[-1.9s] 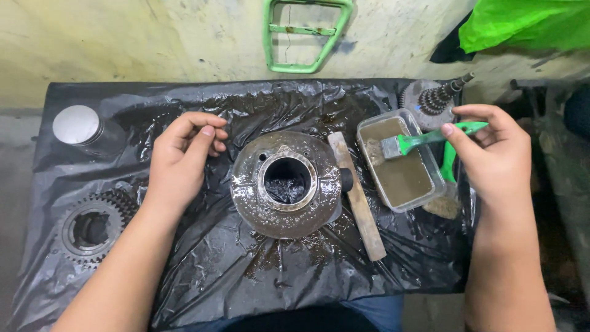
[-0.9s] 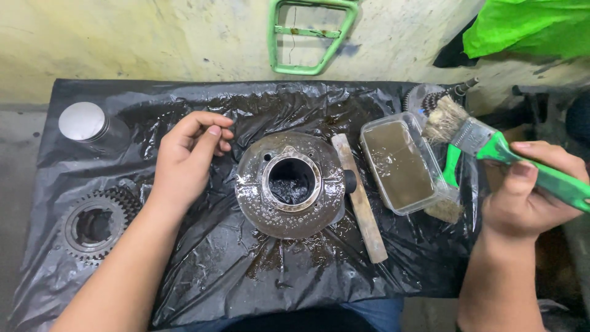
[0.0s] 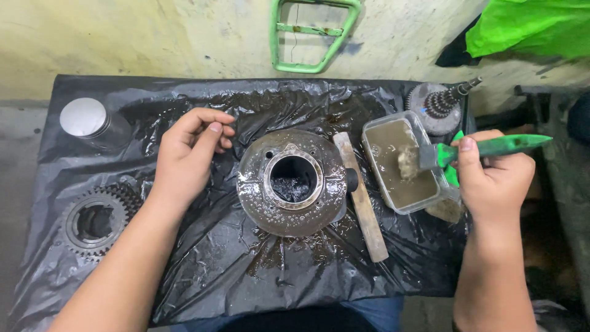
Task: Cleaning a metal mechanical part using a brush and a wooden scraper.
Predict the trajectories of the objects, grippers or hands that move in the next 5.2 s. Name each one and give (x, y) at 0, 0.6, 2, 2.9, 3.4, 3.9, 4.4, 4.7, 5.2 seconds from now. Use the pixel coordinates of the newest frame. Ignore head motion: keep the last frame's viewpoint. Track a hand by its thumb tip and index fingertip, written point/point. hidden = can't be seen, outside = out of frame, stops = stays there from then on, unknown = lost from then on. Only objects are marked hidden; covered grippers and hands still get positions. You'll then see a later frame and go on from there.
green-handled paintbrush with metal ferrule: (464, 150) (461, 154) (392, 194) (401, 199) (384, 230) (388, 129) (396, 152) (400, 210) (370, 259)
right hand: (466, 137)/(456, 147) (465, 137)/(460, 150) (395, 201)/(392, 180) (397, 198)/(403, 180) (387, 245)/(386, 215) (381, 121)/(386, 127) (399, 147)/(403, 141) (411, 213)/(409, 193) (380, 268)/(379, 236)

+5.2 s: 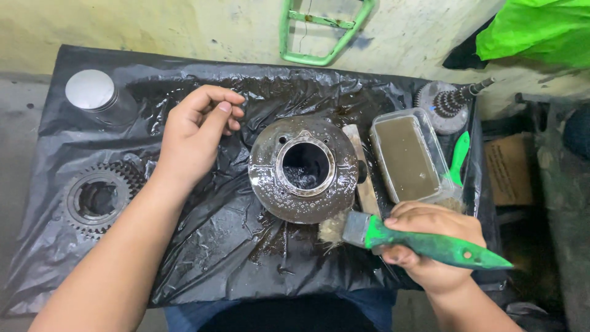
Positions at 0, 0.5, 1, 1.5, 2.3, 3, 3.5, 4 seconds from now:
green-handled paintbrush with metal ferrule: (404, 240) (433, 193) (460, 182) (459, 145) (440, 136) stops
flat wooden scraper brush: (366, 190) (366, 190) (366, 190) (366, 190) (366, 190) (395, 188) (405, 159) (355, 137)
right hand: (391, 257)/(390, 227) (430, 193)/(429, 181) (455, 181)/(456, 172) (473, 126)/(455, 136) (365, 226)/(388, 219) (406, 215)/(422, 199) (439, 198)/(430, 165) (398, 154)/(379, 128)

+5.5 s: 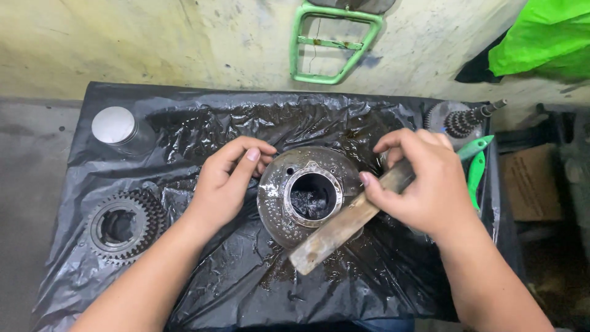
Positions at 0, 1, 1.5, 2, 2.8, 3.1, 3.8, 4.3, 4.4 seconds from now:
flat wooden scraper brush: (355, 216) (366, 205) (378, 189) (383, 185) (359, 219) (381, 184) (362, 215) (367, 206) (386, 177)
right hand: (365, 181)/(377, 156) (379, 164)/(384, 141) (395, 151)/(408, 158) (400, 146)/(413, 153) (370, 171)/(390, 177) (395, 145)/(413, 154) (376, 171)/(393, 177) (379, 163)/(395, 174) (405, 137)/(417, 150)

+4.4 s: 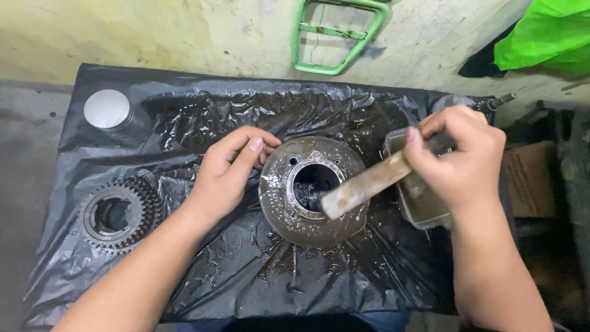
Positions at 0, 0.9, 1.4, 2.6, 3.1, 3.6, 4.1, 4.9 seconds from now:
flat wooden scraper brush: (390, 172) (374, 174) (378, 174) (372, 204) (374, 199) (382, 191) (390, 173) (365, 217)
right hand: (413, 130)/(425, 144) (375, 164)/(405, 154) (388, 145)/(397, 160) (392, 170)/(395, 180) (394, 169)/(399, 177) (401, 163)/(409, 170) (412, 146)/(414, 161) (383, 182)/(395, 190)

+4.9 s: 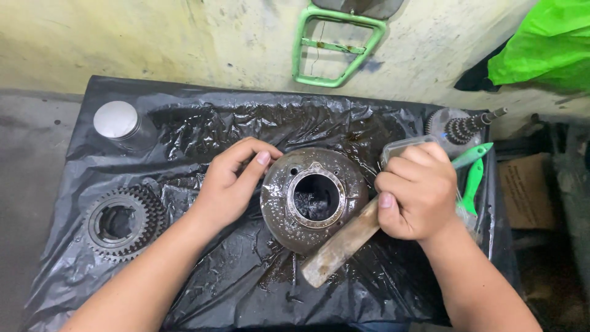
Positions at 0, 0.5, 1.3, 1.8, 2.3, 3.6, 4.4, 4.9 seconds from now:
flat wooden scraper brush: (363, 226) (362, 229) (382, 191) (376, 197) (408, 147) (408, 149) (358, 239) (359, 234)
right hand: (381, 192)/(392, 200) (378, 195)/(388, 201) (402, 164)/(408, 174) (397, 168)/(404, 180) (431, 132)/(434, 150) (428, 132)/(429, 151) (373, 205)/(390, 210) (374, 200)/(388, 205)

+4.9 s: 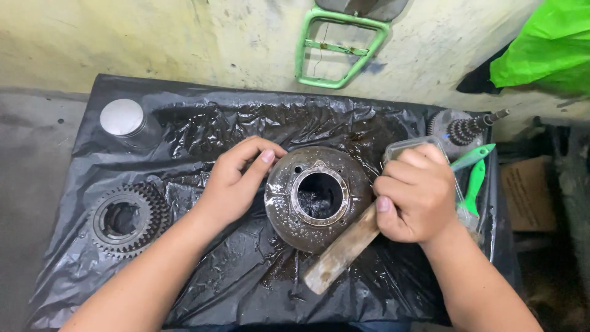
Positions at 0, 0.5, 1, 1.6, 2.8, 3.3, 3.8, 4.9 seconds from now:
flat wooden scraper brush: (362, 231) (365, 223) (369, 214) (399, 183) (373, 215) (386, 203) (391, 184) (400, 181)
right hand: (378, 197)/(391, 203) (379, 190)/(390, 199) (386, 183)/(394, 192) (419, 155)/(432, 171) (387, 183)/(400, 192) (402, 173)/(416, 183) (411, 156)/(422, 172) (413, 154)/(428, 169)

